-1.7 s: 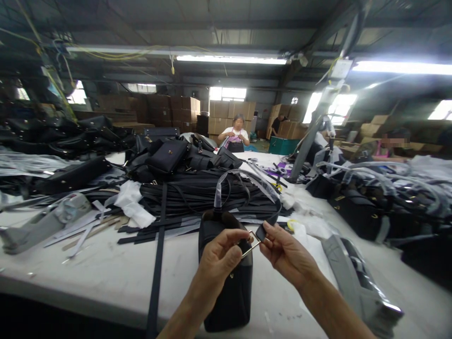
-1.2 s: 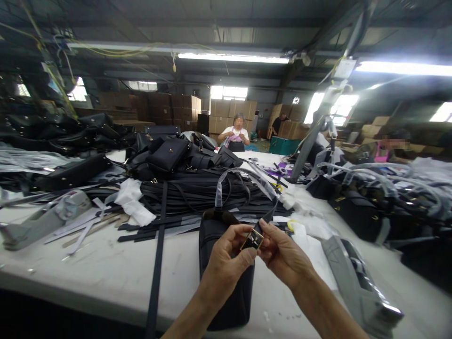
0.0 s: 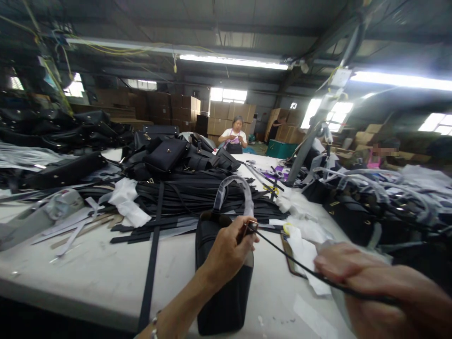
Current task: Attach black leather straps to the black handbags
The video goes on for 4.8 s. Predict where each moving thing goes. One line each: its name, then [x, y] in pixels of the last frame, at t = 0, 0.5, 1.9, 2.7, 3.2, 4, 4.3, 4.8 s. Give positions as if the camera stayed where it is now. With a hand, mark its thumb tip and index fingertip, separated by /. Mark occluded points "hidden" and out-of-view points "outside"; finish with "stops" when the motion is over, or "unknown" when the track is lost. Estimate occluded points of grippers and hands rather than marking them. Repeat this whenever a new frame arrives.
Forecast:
black leather handbag with gold buckles: [223, 279] [225, 278] [221, 273] [221, 272] [221, 272] stops
black leather strap with plastic wrap: [249, 202] [233, 213] [230, 208] [232, 211] [234, 211] [239, 215] stops
left hand: [255, 236]/[259, 224] [241, 232]/[243, 222] [240, 234]/[223, 198] [238, 235]/[218, 202] [242, 240]/[242, 233] [244, 244]/[247, 244] stops

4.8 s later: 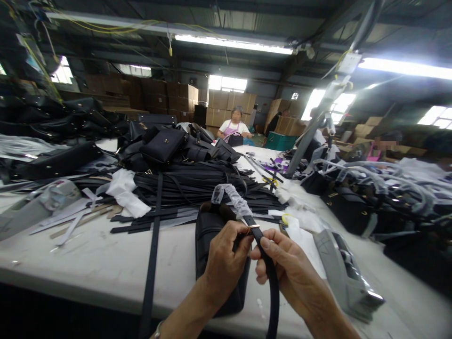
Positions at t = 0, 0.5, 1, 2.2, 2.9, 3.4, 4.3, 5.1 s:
black leather handbag with gold buckles: [221, 261] [221, 262] [221, 262] [287, 276] [279, 290] [274, 285] [289, 286] [291, 285]
black leather strap with plastic wrap: [240, 205] [241, 200] [236, 193] [299, 199] [305, 213] [310, 213] [332, 218] [341, 230]
left hand: [246, 235]/[250, 237] [247, 238]/[253, 234] [246, 235]/[247, 231] [253, 254]/[254, 251] [204, 306]/[205, 314] outside [285, 252]/[291, 246] [277, 250]/[281, 247]
right hand: [262, 237]/[261, 243] [256, 235]/[261, 239] [250, 227]/[245, 226] [277, 220]/[275, 223] [295, 226]/[303, 223] outside/[235, 334] [311, 252]/[302, 240] [295, 249]/[300, 250]

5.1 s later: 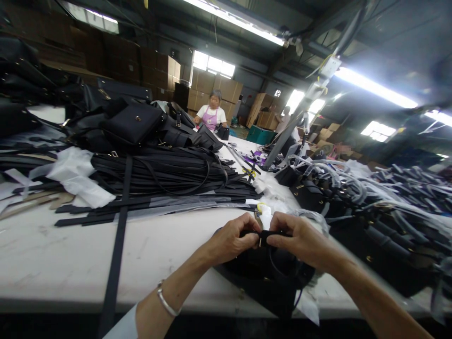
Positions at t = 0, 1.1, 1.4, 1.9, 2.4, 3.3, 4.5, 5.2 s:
black leather handbag with gold buckles: [265, 270] [260, 272] [260, 274] [257, 275] [259, 273] [260, 271] [270, 272] [266, 272]
black leather strap with plastic wrap: [311, 218] [318, 222] [312, 219] [312, 218] [308, 217] [307, 224] [303, 222] [294, 222]
left hand: [254, 239]/[258, 235] [265, 243]/[268, 234] [260, 234]/[267, 235] [258, 225]/[262, 229] [254, 240]/[260, 232] [259, 236]/[255, 234] [242, 233]/[242, 233] [188, 219]/[184, 225]
right hand: [271, 237]/[275, 238] [274, 225]/[280, 228] [271, 240]/[271, 246] [270, 236]/[268, 239] [266, 234]/[266, 235] [264, 238]/[261, 235] [247, 230]/[247, 216] [269, 197]/[272, 223]

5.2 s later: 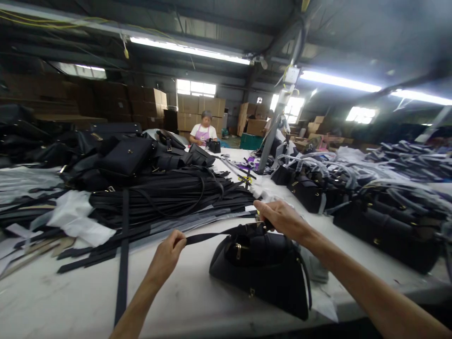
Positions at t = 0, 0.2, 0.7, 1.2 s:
left hand: [187, 236]/[184, 242] [183, 238]/[181, 245] [191, 245]/[193, 239] [241, 239]/[238, 230]
right hand: [254, 200]/[263, 224] [252, 200]/[263, 222] [249, 222]/[262, 231] [246, 228]/[256, 235]

